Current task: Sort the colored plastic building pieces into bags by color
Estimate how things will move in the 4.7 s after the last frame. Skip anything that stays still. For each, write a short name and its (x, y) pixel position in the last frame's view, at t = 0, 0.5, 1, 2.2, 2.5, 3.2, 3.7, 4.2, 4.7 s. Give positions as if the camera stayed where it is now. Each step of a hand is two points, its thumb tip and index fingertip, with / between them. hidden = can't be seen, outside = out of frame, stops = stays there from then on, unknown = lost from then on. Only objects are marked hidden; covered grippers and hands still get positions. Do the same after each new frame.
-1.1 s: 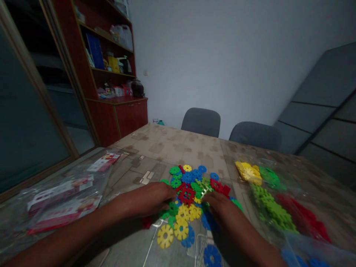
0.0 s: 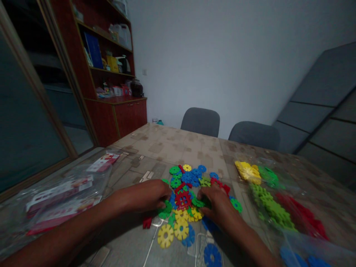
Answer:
bunch of green snowflake discs: (198, 202) (195, 213) (200, 218) (200, 222) (197, 218) (209, 204) (227, 193) (212, 205) (190, 204)
left hand: (160, 207)/(161, 208) (158, 213)/(159, 211) (158, 221)/(162, 209) (160, 235)/(175, 224) (158, 227)/(174, 219) (169, 231)/(181, 221) (172, 234)/(181, 217) (182, 219)/(187, 208) (187, 213)/(193, 181)
right hand: (204, 211)/(199, 202) (200, 215)/(200, 220) (207, 219)/(199, 220) (205, 224)/(194, 217) (201, 221)/(191, 201) (209, 203)/(212, 202) (227, 189)/(230, 194) (213, 202)/(216, 204) (192, 205)/(198, 204)

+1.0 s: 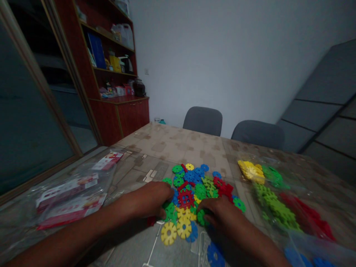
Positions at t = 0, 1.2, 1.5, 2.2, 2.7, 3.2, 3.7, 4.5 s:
bunch of green snowflake discs: (202, 217) (202, 220) (200, 217) (211, 203) (230, 192) (215, 204) (193, 202) (222, 189)
left hand: (161, 219)/(165, 207) (163, 233)/(178, 222) (162, 225)/(177, 217) (172, 229)/(184, 219) (175, 232)/(184, 215) (185, 217)/(190, 206) (190, 212)/(196, 180) (184, 212)/(197, 184)
right hand: (210, 218)/(202, 219) (207, 223)/(197, 216) (204, 219)/(194, 200) (212, 202)/(215, 201) (230, 189)/(233, 194) (216, 202)/(219, 204) (196, 203)/(201, 203) (223, 187)/(221, 187)

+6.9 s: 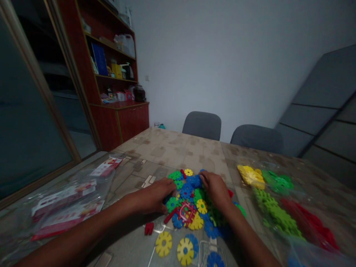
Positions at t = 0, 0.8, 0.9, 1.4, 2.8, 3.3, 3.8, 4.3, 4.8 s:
bunch of blue snowflake discs: (195, 181) (189, 186) (190, 186) (226, 226) (219, 263) outside (203, 242) (202, 239) (244, 222)
left hand: (165, 212)/(174, 199) (181, 193)/(180, 192) (182, 197)/(181, 196) (184, 201)/(185, 196) (180, 204)/(183, 200) (184, 254)/(190, 247) (187, 248)/(188, 242) (189, 236)/(191, 229) (186, 215)/(186, 218)
right hand: (200, 177)/(198, 181) (192, 189)/(188, 184) (194, 185)/(190, 181) (229, 230)/(218, 219) outside/(216, 256) outside/(214, 258) (201, 238)/(200, 235) (201, 243)/(193, 231) (241, 217)/(234, 211)

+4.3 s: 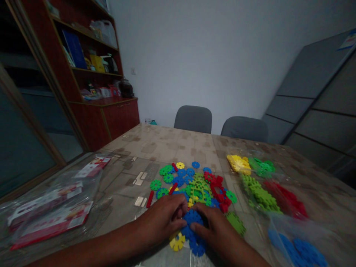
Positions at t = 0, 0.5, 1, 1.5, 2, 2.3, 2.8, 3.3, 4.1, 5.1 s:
bunch of blue snowflake discs: (192, 225) (228, 205) (313, 240) (316, 251) stops
bunch of blue snowflake discs: hidden hidden (206, 212) (206, 212) (206, 212) (206, 212) (203, 211) (205, 210) (214, 223) (212, 223)
red square lattice piece: (179, 214) (179, 214) (179, 214) (179, 214) (179, 214) (179, 214) (179, 214) (179, 214) (179, 214) (179, 226)
left hand: (181, 224)/(183, 218) (178, 205)/(178, 208) (176, 199)/(175, 201) (165, 197)/(172, 194) (166, 194)/(175, 190) (163, 199)/(167, 197) (173, 196)/(182, 196) (175, 192)/(180, 195) (183, 190)/(189, 189) (163, 223)/(174, 211)
right hand: (192, 228)/(184, 219) (227, 200)/(221, 196) (313, 227)/(304, 223) (241, 235)/(228, 215) unknown

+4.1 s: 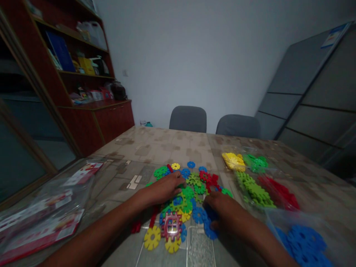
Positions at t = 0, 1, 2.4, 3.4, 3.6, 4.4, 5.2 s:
bunch of blue snowflake discs: (210, 222) (209, 222) (190, 236) (199, 243) (199, 243) (183, 235) (184, 220)
left hand: (179, 191)/(185, 190) (159, 226)/(170, 213) (159, 228)/(168, 225) (162, 221)/(175, 212) (164, 217)/(172, 212) (171, 214)/(176, 216) (170, 212)/(171, 210)
right hand: (216, 230)/(206, 212) (213, 236)/(206, 214) (198, 246)/(183, 229) (211, 246)/(198, 234) (211, 246)/(200, 236) (191, 243)/(179, 224) (188, 227)/(181, 216)

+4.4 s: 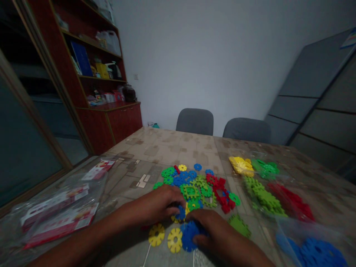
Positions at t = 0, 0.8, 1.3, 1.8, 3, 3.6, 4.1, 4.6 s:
bunch of blue snowflake discs: (190, 235) (192, 220) (191, 223) (254, 200) (308, 247) stops
red square lattice piece: hidden hidden (163, 194) (163, 194) (163, 194) (166, 190) (191, 238) (193, 248)
bunch of red square pieces: (221, 192) (221, 192) (221, 192) (221, 192) (221, 192) (218, 189) (214, 189) (212, 187)
left hand: (179, 214)/(183, 216) (178, 212)/(178, 210) (181, 222)/(183, 214) (183, 212)/(187, 212) (156, 207)/(166, 190) (165, 200)/(169, 187) (191, 230)/(200, 228) outside/(204, 237)
right hand: (197, 244)/(186, 224) (194, 229)/(188, 217) (190, 232)/(183, 224) (256, 205)/(247, 193) unknown

